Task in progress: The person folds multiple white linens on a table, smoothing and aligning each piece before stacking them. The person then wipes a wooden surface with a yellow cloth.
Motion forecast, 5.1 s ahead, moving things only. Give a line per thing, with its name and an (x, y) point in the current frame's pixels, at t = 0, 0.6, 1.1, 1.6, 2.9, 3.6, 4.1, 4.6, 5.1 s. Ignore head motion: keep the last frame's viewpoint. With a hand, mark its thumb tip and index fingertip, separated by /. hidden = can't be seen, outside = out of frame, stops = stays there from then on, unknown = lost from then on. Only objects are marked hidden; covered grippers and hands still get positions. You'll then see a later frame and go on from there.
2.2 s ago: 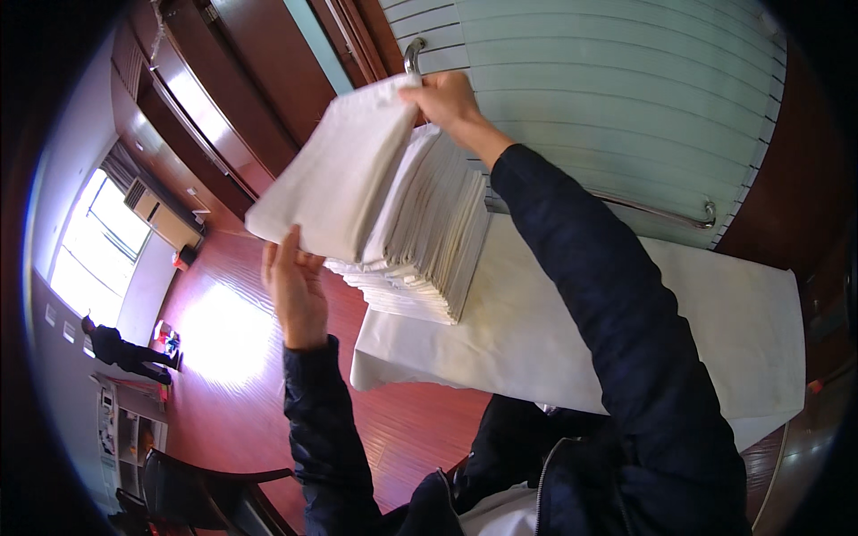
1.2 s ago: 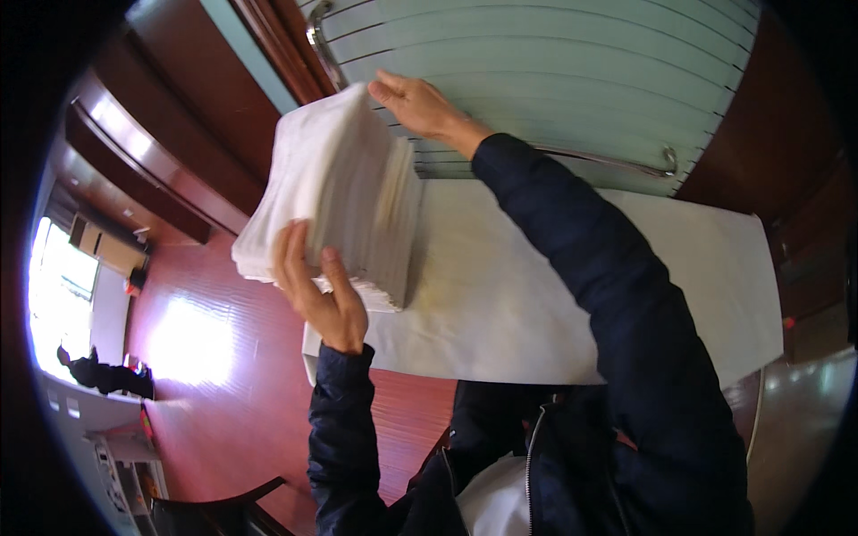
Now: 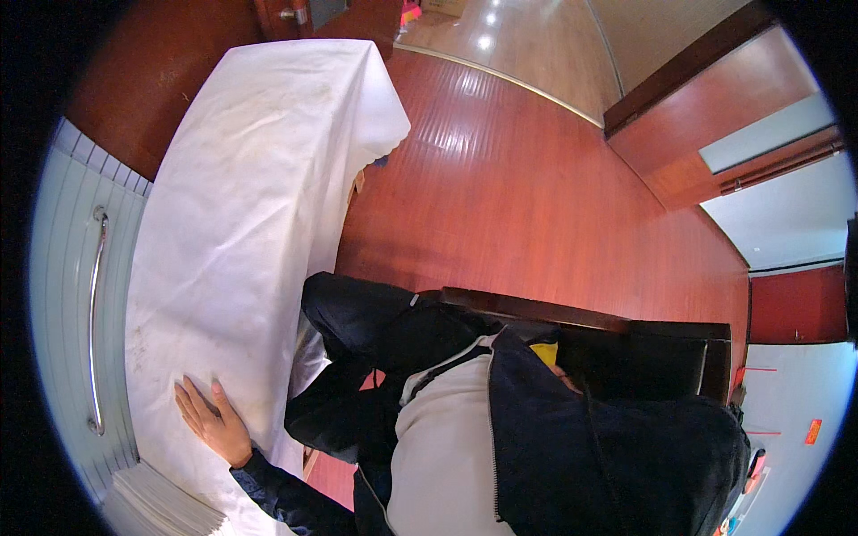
yellow and grey cleaning cloth: (544, 354) hidden hidden (262, 289) (260, 435) (227, 335) (140, 330) (178, 169) (361, 66)
left hand: (214, 388)/(185, 379) (217, 387)/(187, 380) (221, 388)/(190, 381) (231, 396)/(214, 371) (250, 491)/(250, 481) (220, 395)/(206, 385) (134, 411)/(124, 398) (149, 257)/(149, 235) (292, 123)/(300, 136)
right hand: (558, 366)/(560, 356) (553, 348)/(554, 339) (566, 335)/(564, 325) (331, 264)/(292, 267) (244, 321)/(230, 343) (235, 244)/(249, 253) (173, 237)/(172, 235) (264, 113)/(267, 114) (423, 25)/(413, 5)

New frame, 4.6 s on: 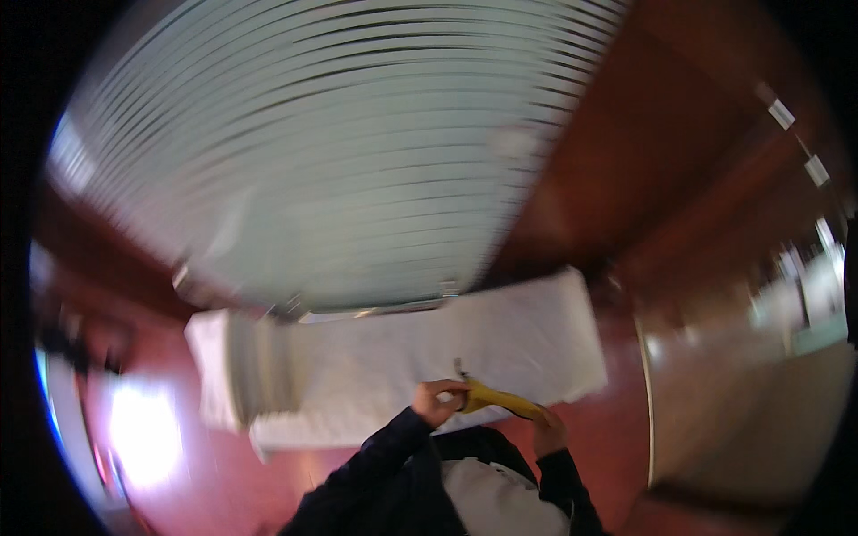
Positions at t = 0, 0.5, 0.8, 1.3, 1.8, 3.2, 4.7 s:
yellow and grey cleaning cloth: (500, 399) (568, 414) (640, 427) (663, 439) (686, 435) (764, 486) (789, 490)
left hand: (457, 395)/(465, 387) (536, 393)/(532, 385) (608, 407)/(609, 407) (668, 411)/(669, 411) (700, 426)/(702, 430) (773, 473)/(770, 476) (788, 481)/(788, 481)
right hand: (533, 413)/(534, 404) (603, 428)/(614, 415) (660, 441)/(674, 436) (667, 461)/(665, 463) (677, 452)/(670, 451) (752, 510)/(752, 509) unknown

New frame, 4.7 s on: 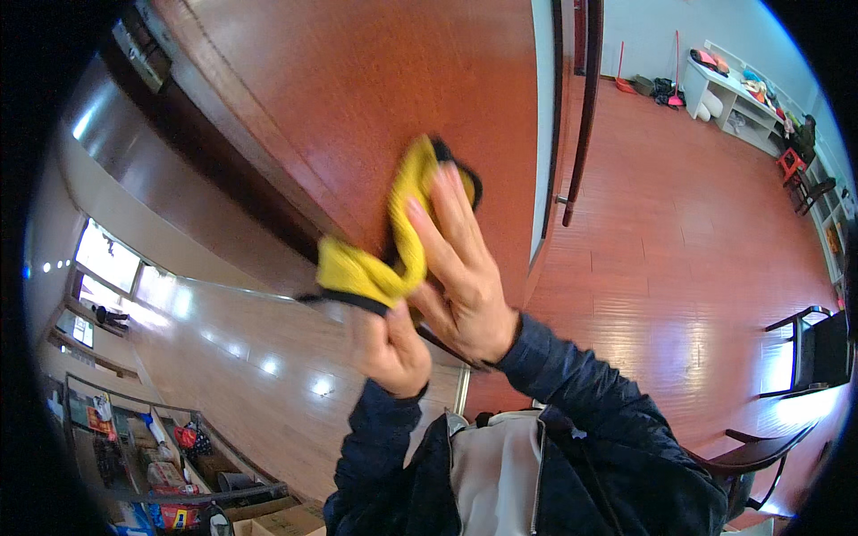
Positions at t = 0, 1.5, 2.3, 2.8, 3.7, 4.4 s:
yellow and grey cleaning cloth: (406, 234) (501, 215) (485, 181) (489, 249) (453, 332) (497, 259)
left hand: (395, 301)/(380, 276) (519, 280)/(483, 234) (506, 235)/(498, 234) (509, 296)/(499, 287) (468, 364)/(460, 353) (491, 320)/(488, 317)
right hand: (413, 281)/(414, 209) (505, 196)/(497, 162) (498, 193)/(493, 156) (502, 258)/(496, 225) (466, 346)/(453, 317) (507, 259)/(506, 230)

